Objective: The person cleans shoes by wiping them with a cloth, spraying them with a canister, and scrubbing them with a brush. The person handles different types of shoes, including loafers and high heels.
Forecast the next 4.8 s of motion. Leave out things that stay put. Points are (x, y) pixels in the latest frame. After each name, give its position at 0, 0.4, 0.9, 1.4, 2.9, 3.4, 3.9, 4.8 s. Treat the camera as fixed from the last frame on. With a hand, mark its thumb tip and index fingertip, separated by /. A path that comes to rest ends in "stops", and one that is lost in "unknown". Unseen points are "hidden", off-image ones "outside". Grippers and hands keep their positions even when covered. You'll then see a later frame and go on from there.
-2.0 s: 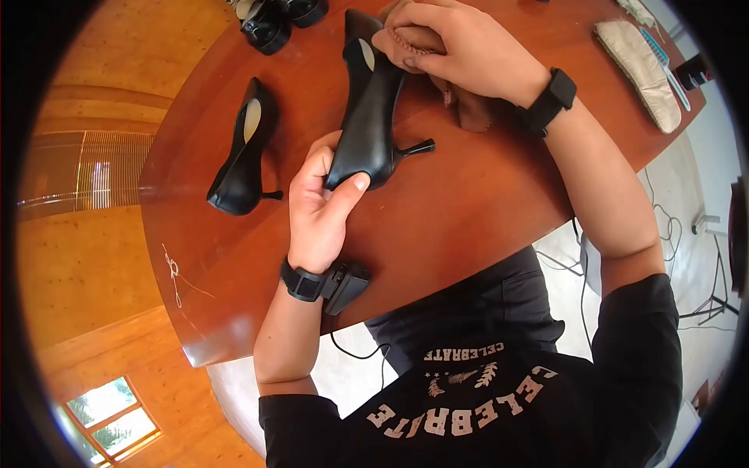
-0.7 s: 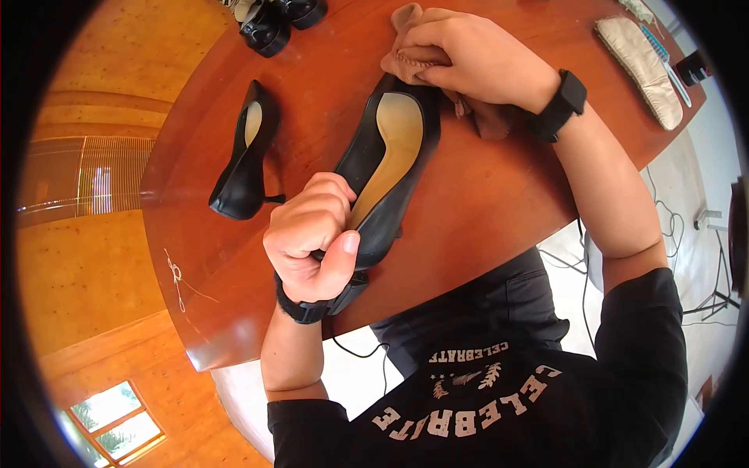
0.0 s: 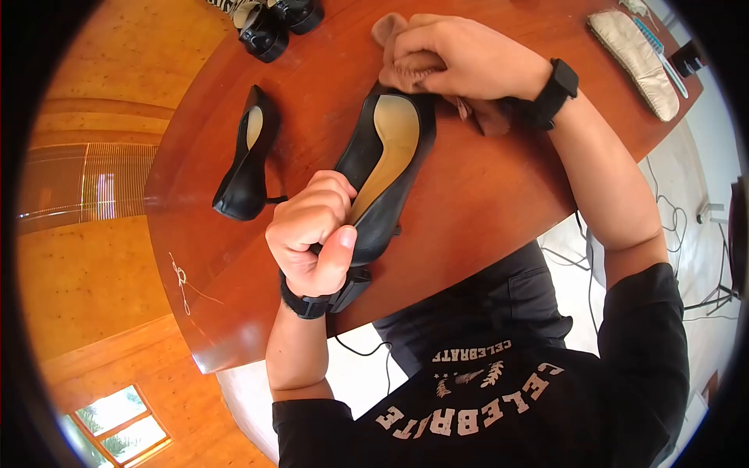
brown cloth: (428, 73) (432, 68) (418, 86) (425, 74) (430, 92) (439, 98) (429, 103) (392, 79)
right hand: (423, 80)/(403, 64) (430, 75)/(417, 63) (414, 94)/(413, 80) (426, 79)/(424, 70) (439, 102)/(422, 85) (435, 102)/(432, 81) (421, 104)/(420, 87) (399, 82)/(375, 74)

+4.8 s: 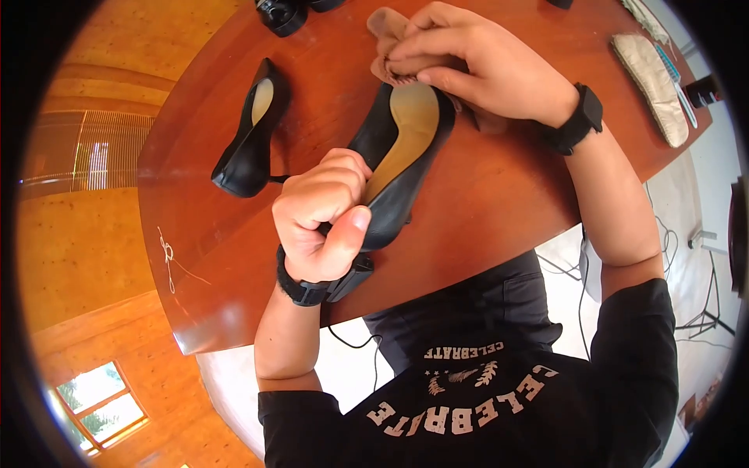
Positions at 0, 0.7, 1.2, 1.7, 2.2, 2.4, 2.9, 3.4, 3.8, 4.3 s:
brown cloth: (424, 66) (452, 55) (437, 63) (450, 54) (450, 53) (448, 58) (450, 65) (456, 68) (460, 66) (459, 74)
right hand: (431, 70)/(407, 58) (447, 55)/(423, 39) (434, 64)/(412, 50) (443, 51)/(427, 35) (444, 50)/(426, 33) (443, 55)/(424, 38) (447, 66)/(426, 49) (452, 70)/(434, 48) (452, 64)/(437, 49) (449, 70)/(436, 58)

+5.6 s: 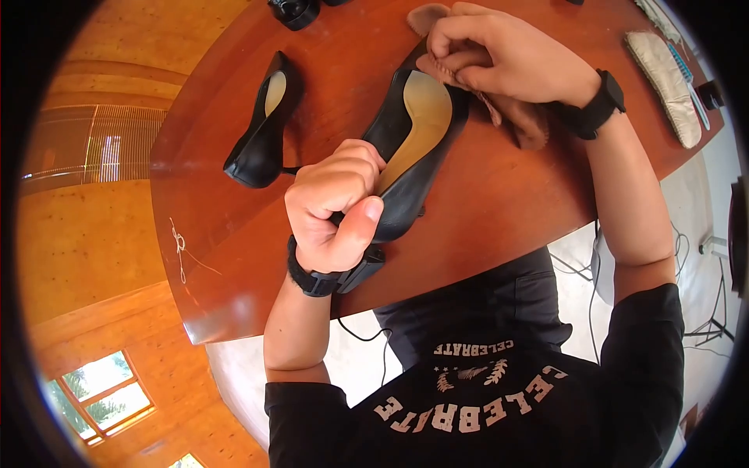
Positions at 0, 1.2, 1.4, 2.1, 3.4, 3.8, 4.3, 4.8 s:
black high-heeled pump: (414, 137) (418, 136) (412, 137) (396, 143) (377, 152) (375, 152) (370, 169) (402, 137)
brown cloth: (470, 70) (489, 78) (474, 69) (441, 66) (434, 38) (450, 64) (424, 125) (476, 72)
left hand: (383, 209)/(341, 218) (381, 206)/(343, 219) (379, 206)/(341, 218) (378, 203)/(338, 219) (375, 206)/(335, 220) (374, 206)/(334, 220) (372, 207)/(334, 220) (368, 194)/(334, 209)
right hand: (460, 67)/(449, 49) (471, 55)/(464, 34) (464, 63)/(453, 43) (447, 58)/(424, 45) (450, 42)/(420, 30) (452, 60)/(429, 38) (448, 134)/(403, 124) (475, 51)/(461, 33)

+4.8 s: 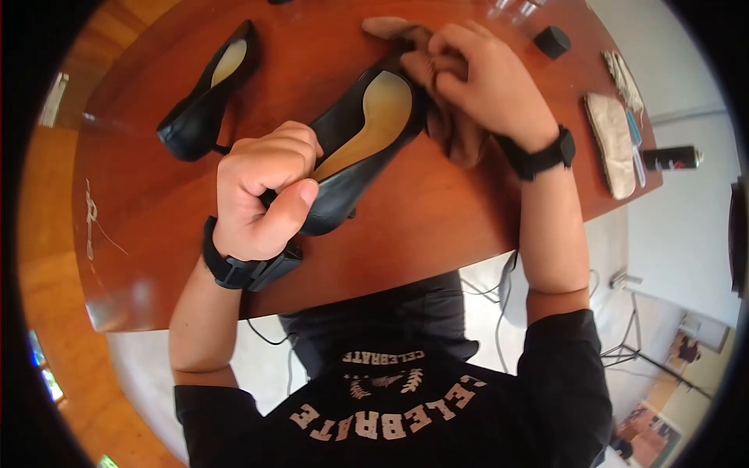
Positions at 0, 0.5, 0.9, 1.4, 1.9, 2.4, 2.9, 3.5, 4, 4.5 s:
black high-heeled pump: (360, 138) (348, 100) (354, 99) (368, 118) (370, 117) (407, 174) (389, 97) (361, 96) (334, 80) (336, 86)
brown cloth: (440, 94) (431, 106) (415, 141) (487, 65) (471, 60) (431, 126) (465, 68) (456, 75) (449, 80) (423, 105)
left hand: (313, 189)/(271, 199) (313, 127)/(294, 154) (332, 113)/(300, 148) (289, 155)/(272, 152) (347, 191)/(301, 119) (377, 227)/(407, 174) (349, 149)/(341, 73) (330, 126)/(309, 58) (311, 110)/(283, 63) (337, 149)/(307, 70)
right hand: (447, 75)/(441, 55) (417, 79)/(419, 65) (390, 118)/(388, 103) (495, 25)/(499, 19) (479, 37)/(478, 29) (432, 123)/(392, 100) (462, 41)/(454, 24) (456, 44)/(452, 19) (447, 54)/(446, 22) (411, 91)/(396, 48)

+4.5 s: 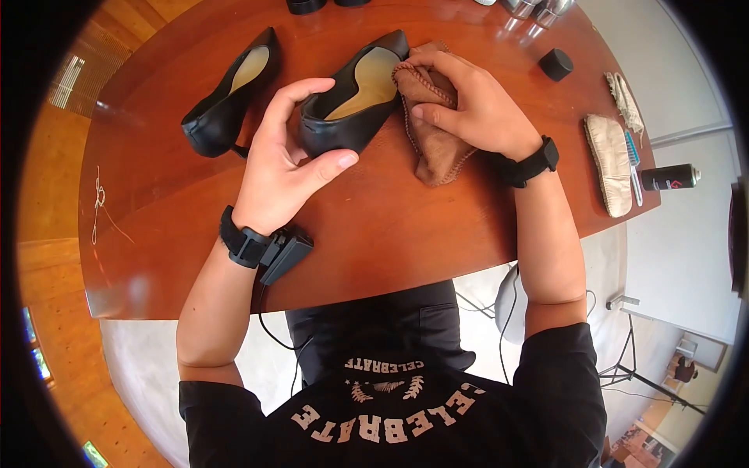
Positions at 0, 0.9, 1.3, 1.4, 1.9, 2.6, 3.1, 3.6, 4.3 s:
black high-heeled pump: (357, 99) (359, 102) (359, 103) (353, 102) (345, 101) (361, 109) (344, 101) (345, 107) (340, 101)
brown cloth: (433, 122) (423, 130) (423, 134) (410, 138) (397, 145) (417, 121) (409, 107) (452, 98) (436, 103)
left hand: (355, 157)/(331, 82) (363, 170)/(335, 91) (354, 158)/(333, 92) (353, 156)/(332, 94) (354, 157)/(331, 99) (355, 175)/(333, 111) (295, 141)/(314, 103) (273, 116)/(314, 95) (269, 109)/(331, 95)
right hand: (423, 108)/(412, 67) (417, 116)/(399, 72) (417, 121)/(406, 77) (414, 152)/(398, 96) (404, 162)/(384, 112) (409, 132)/(389, 93) (417, 116)/(397, 72) (460, 76)/(449, 45) (437, 85)/(427, 46)

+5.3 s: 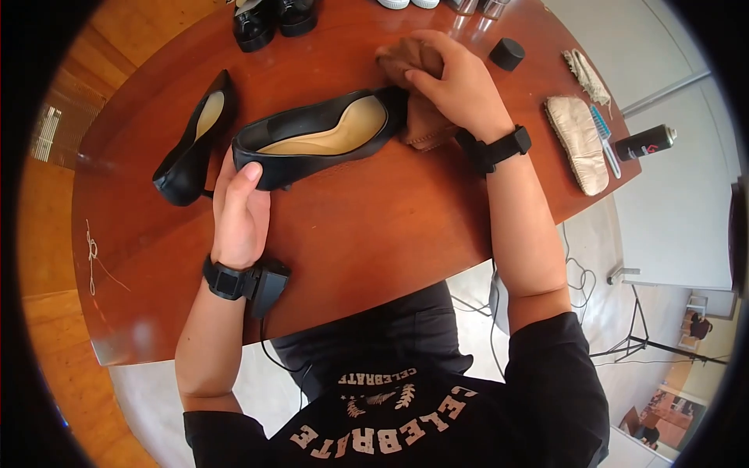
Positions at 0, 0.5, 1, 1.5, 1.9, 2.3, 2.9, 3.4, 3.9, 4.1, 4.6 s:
black high-heeled pump: (324, 135) (322, 135) (322, 132) (329, 126) (336, 135) (334, 144) (334, 153) (376, 100) (330, 147) (337, 136) (338, 133)
brown cloth: (419, 91) (414, 116) (425, 112) (437, 80) (416, 85) (381, 85) (378, 93) (312, 165) (348, 101) (388, 95) (409, 101)
left hand: (248, 164)/(267, 131) (255, 161)/(273, 131) (234, 151)/(271, 142) (261, 170)/(272, 131) (310, 203)/(283, 127) (318, 213)/(288, 128) (327, 224)/(279, 133) (336, 225)/(264, 123) (326, 209)/(260, 119) (329, 208)/(262, 117) (325, 206)/(266, 120)
right hand: (414, 71)/(421, 35) (398, 84)/(394, 60) (416, 78)/(418, 59) (442, 41)/(461, 13) (416, 57)/(415, 33) (380, 94)/(367, 58) (387, 96)/(360, 74) (340, 199)/(295, 173) (366, 103)/(336, 73) (386, 75)/(373, 49) (406, 67)/(397, 45)

